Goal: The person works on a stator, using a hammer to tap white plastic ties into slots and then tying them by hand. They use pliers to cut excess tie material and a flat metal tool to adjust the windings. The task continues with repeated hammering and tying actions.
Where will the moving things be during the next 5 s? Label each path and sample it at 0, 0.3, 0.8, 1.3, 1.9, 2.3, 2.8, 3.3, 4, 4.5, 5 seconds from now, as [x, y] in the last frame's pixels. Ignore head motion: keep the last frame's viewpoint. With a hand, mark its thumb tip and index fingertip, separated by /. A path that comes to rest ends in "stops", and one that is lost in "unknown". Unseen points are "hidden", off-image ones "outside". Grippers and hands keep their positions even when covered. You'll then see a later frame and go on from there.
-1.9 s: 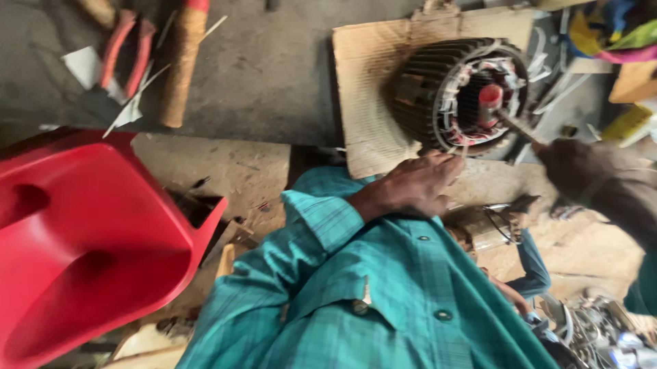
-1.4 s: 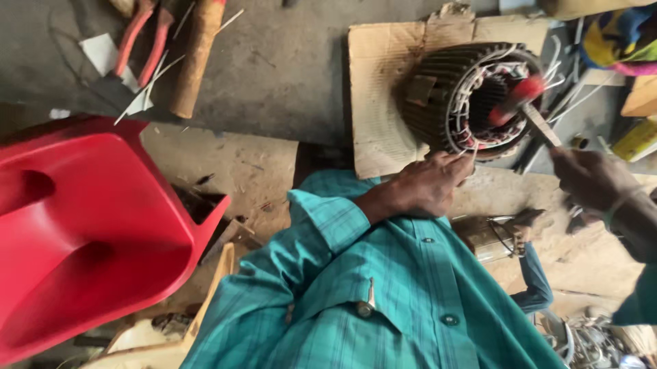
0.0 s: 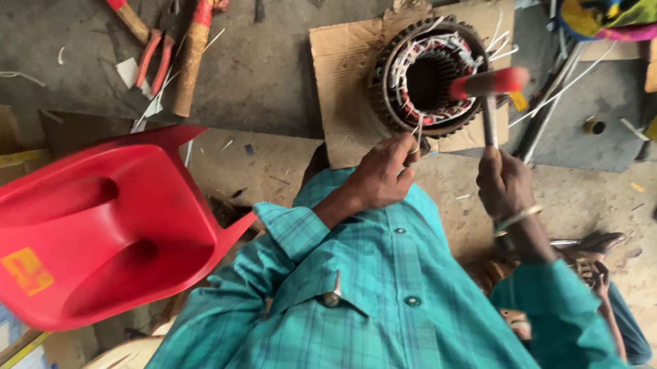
red-tipped mallet: [491, 133] [467, 153] [504, 93] stops
dark finned motor stator: [429, 78] [429, 78] [429, 78] [433, 88] [430, 86] [424, 85] [425, 94] [415, 91] [424, 88] [428, 86] [437, 85]
white tie cord: [418, 131] [420, 131] [413, 120] [399, 116] [403, 118] [396, 117] [396, 123] [370, 133] [399, 98] [394, 112] [399, 108]
left hand: [411, 167]/[412, 154] [413, 170]/[413, 158] [453, 65]/[435, 70] [411, 72]/[432, 51] [396, 112]/[401, 99] [403, 127]/[395, 128] [400, 138]/[389, 109] [362, 143]/[360, 149] [459, 46]/[446, 51] [397, 116]/[387, 117] [395, 96]/[388, 102]
right hand: [486, 150]/[486, 177] [477, 158]/[476, 183] [510, 108]/[524, 89] [390, 155]/[410, 120] [391, 148]/[411, 119] [396, 144]/[408, 122] [395, 148]/[409, 128] [383, 144]/[403, 125] [375, 151]/[397, 119] [390, 138]/[405, 118] [391, 141]/[406, 117]

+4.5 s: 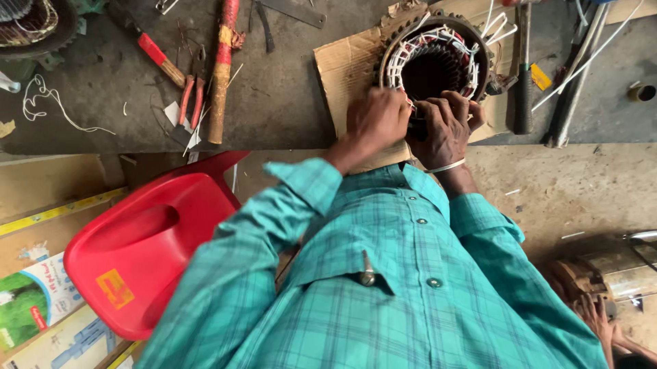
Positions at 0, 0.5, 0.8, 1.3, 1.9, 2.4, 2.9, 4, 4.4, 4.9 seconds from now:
red-tipped mallet: [525, 59] [525, 59] [525, 59] [525, 59] [525, 59] [525, 59] [525, 59] [525, 59] [530, 67] [578, 53]
dark finned motor stator: [433, 70] [439, 68] [436, 70] [434, 67] [435, 66] [443, 70] [436, 69] [431, 77] [424, 85] [424, 85]
white tie cord: [408, 101] [413, 97] [407, 94] [392, 109] [418, 96] [417, 90] [410, 97] [388, 114] [407, 105] [402, 92]
left hand: [412, 104]/[403, 107] [407, 87]/[402, 95] [407, 99]/[394, 87] [388, 123]/[387, 132] [438, 48]/[426, 69] [468, 53]/[441, 57] [412, 104]/[407, 107] [388, 133]/[382, 138] [403, 144]/[388, 132] [397, 137]/[389, 120]
right hand: [410, 126]/[418, 104] [412, 128]/[419, 103] [407, 128]/[420, 101] [414, 125]/[422, 98] [399, 126]/[418, 100] [403, 129]/[418, 97] [413, 119]/[419, 101] [411, 114]/[421, 92] [535, 76]/[552, 70] [570, 64]/[556, 97]

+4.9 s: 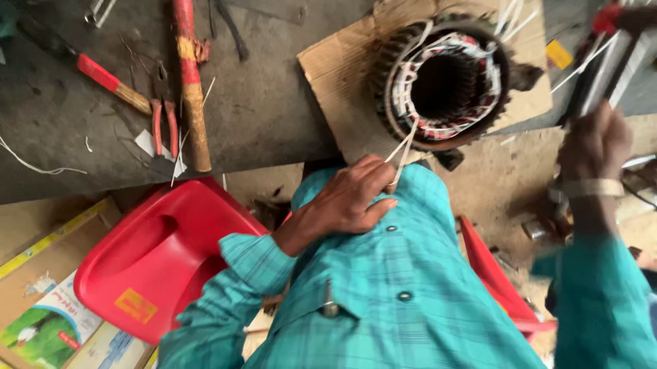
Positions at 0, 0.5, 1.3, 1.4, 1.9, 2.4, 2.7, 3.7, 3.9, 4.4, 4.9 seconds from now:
red-tipped mallet: [614, 92] [508, 140] [490, 174] [460, 189] [448, 174] [421, 203] [442, 209] [505, 199] [489, 186] [475, 169] [491, 165]
white tie cord: [402, 150] [390, 140] [382, 142] [382, 145] [374, 153] [369, 160] [368, 159] [367, 160] [367, 161] [376, 158] [376, 153]
left hand: [393, 204]/[386, 187] [385, 198]/[380, 175] [377, 207]/[370, 177] [375, 208]/[371, 176] [364, 215]/[360, 181] [361, 213]/[356, 184] [360, 208]/[357, 183] [352, 195]/[348, 181] [352, 196]/[348, 183] stops
right hand: [601, 103]/[574, 132] [478, 159]/[474, 183] [472, 186]/[470, 211] [476, 192]/[469, 216] [451, 185]/[445, 213] [417, 214]/[420, 229] [430, 221]/[432, 236] [489, 217]/[489, 228] [499, 200]/[504, 222] [493, 171]/[488, 194] [493, 174]/[505, 205]

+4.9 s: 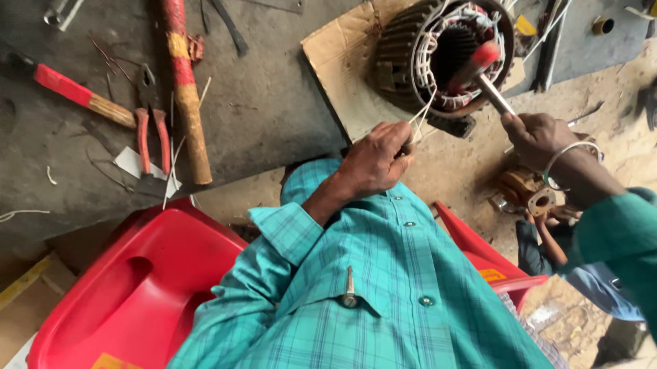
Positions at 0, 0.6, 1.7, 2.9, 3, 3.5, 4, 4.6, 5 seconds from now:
red-tipped mallet: [503, 108] [515, 74] [472, 147] [523, 62] stops
dark finned motor stator: [447, 57] [447, 57] [447, 57] [455, 76] [454, 74] [454, 73] [471, 75] [459, 78] [457, 79]
white tie cord: [422, 114] [418, 114] [451, 123] [465, 85] [464, 85] [421, 106] [440, 113] [415, 101] [425, 111]
left hand: [407, 165]/[401, 149] [406, 157]/[399, 144] [446, 159]/[437, 149] [435, 95]/[428, 86] [423, 115]/[417, 110] [417, 111]/[407, 115] [446, 107]/[441, 87] [411, 108]/[404, 105] [427, 111]/[413, 89]
right hand: [511, 115]/[521, 141] [516, 100]/[538, 125] [468, 151]/[461, 161] [418, 145]/[445, 121] [419, 142]/[446, 122] [431, 140]/[447, 118] [428, 145]/[455, 118] [419, 136]/[437, 121] [407, 136]/[434, 119]

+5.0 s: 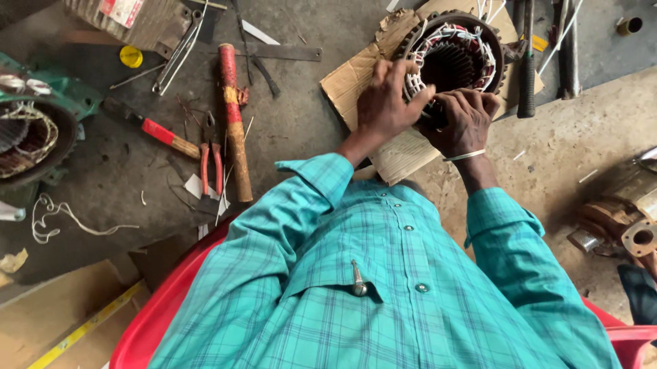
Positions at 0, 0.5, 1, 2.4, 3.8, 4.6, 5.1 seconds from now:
dark finned motor stator: [449, 64] [456, 65] [457, 81] [455, 86] [461, 84] [447, 80] [465, 86]
white tie cord: [423, 94] [415, 109] [493, 135] [472, 94] [468, 118] [483, 133] [504, 127]
torn cardboard sheet: [354, 87] [354, 87] [465, 152] [439, 159] stops
left hand: [423, 92]/[408, 80] [401, 146]/[389, 136] [503, 186]/[483, 172] [463, 87]/[446, 74] [450, 100]/[434, 99] [482, 159]/[478, 156] [517, 154]/[498, 154]
right hand: [419, 123]/[436, 101] [446, 115]/[505, 88] [513, 58]/[520, 43] [458, 149]/[474, 109] [460, 143]/[475, 107] [458, 142]/[474, 108] [572, 72]/[578, 63]

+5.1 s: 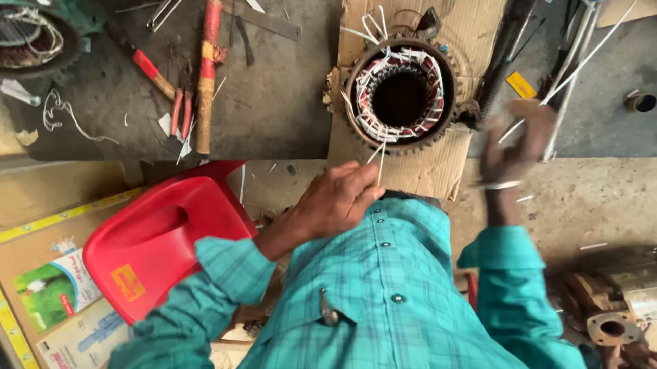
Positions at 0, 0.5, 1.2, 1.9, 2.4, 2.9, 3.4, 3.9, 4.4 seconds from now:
red-tipped mallet: [505, 59] [516, 55] [458, 143] [470, 149] [495, 130] [468, 138] [455, 120] [457, 124] [468, 120]
white tie cord: [378, 159] [383, 154] [352, 144] [345, 144] [349, 142] [346, 147] stops
left hand: [379, 188]/[365, 184] [374, 189]/[361, 190] [355, 182]/[342, 179] [344, 181]/[337, 175] [345, 181]/[341, 175] [345, 186]/[344, 173] [341, 185]/[345, 177] [344, 190]/[346, 182] [346, 192]/[345, 183]
right hand: [494, 115]/[506, 107] [498, 77]/[523, 68] [463, 157]/[451, 172] [478, 164]/[495, 183] [516, 143]/[544, 155] [486, 149]/[507, 178] [464, 133]/[476, 162] [468, 139]/[472, 167] [476, 140]/[491, 161]

